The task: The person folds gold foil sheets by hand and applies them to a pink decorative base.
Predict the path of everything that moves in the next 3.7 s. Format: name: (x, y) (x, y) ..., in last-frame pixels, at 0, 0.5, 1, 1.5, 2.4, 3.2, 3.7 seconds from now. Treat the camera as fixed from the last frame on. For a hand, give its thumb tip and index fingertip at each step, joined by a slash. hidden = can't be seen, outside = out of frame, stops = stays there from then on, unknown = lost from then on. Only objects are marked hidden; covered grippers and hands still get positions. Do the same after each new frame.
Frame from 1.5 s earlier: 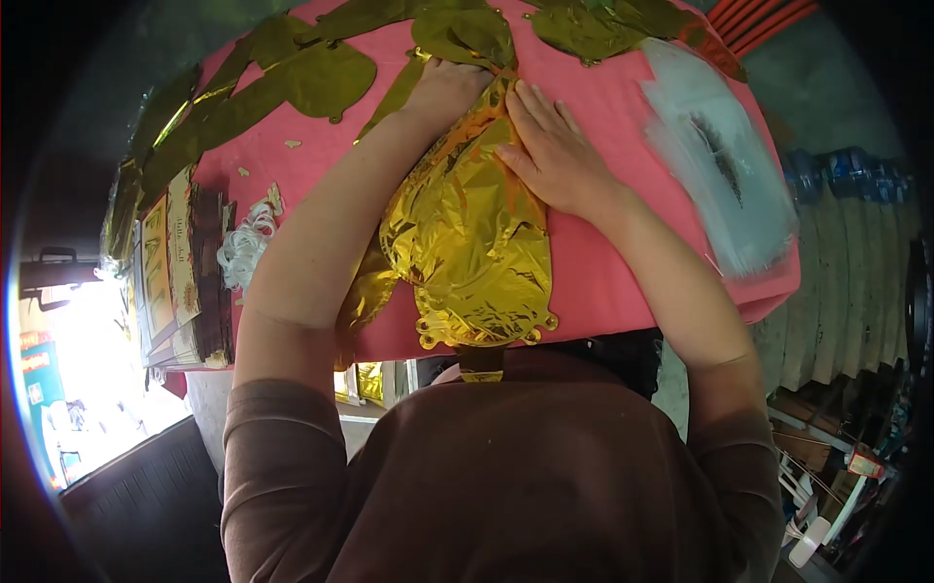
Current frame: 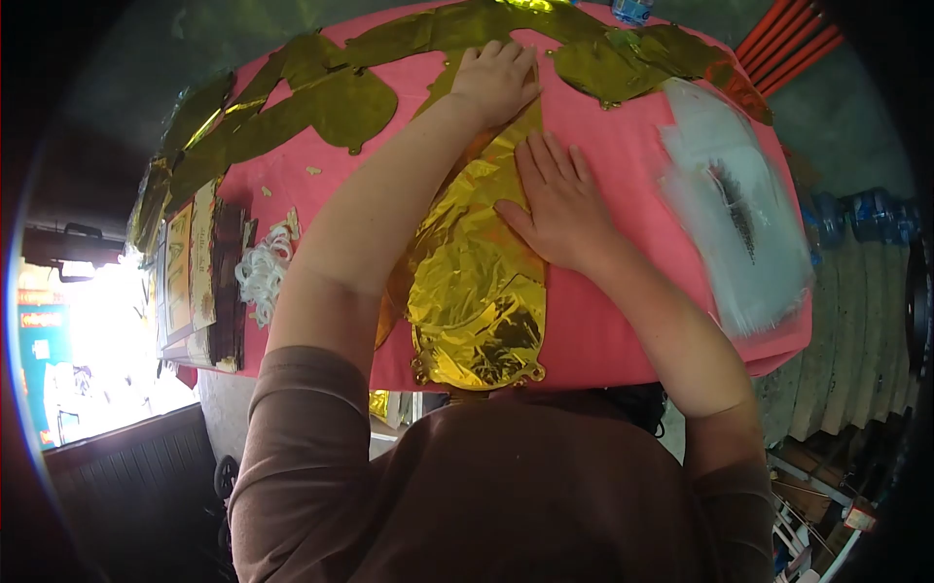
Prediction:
gold foil balloon sheet: (479, 233) (474, 235) (450, 234) (457, 241) (476, 226) (483, 238) (474, 240)
left hand: (538, 84)/(531, 56) (453, 265)/(458, 202) (369, 223)/(342, 196) (358, 258)/(344, 237) (444, 237)/(438, 177) (479, 271)/(476, 193) (438, 238)/(439, 178)

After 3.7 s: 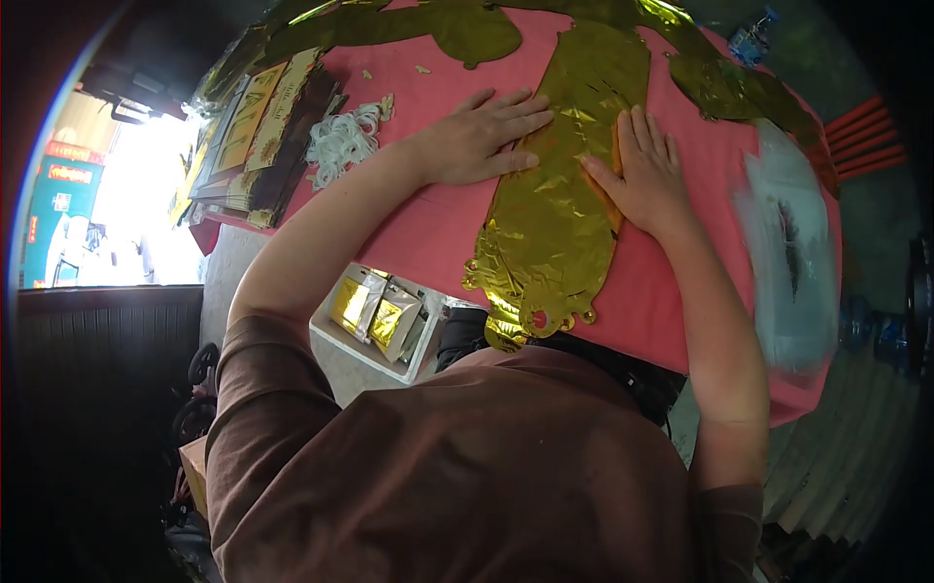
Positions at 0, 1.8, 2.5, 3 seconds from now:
left hand: (530, 162)/(548, 112) (549, 114)/(552, 68) unknown

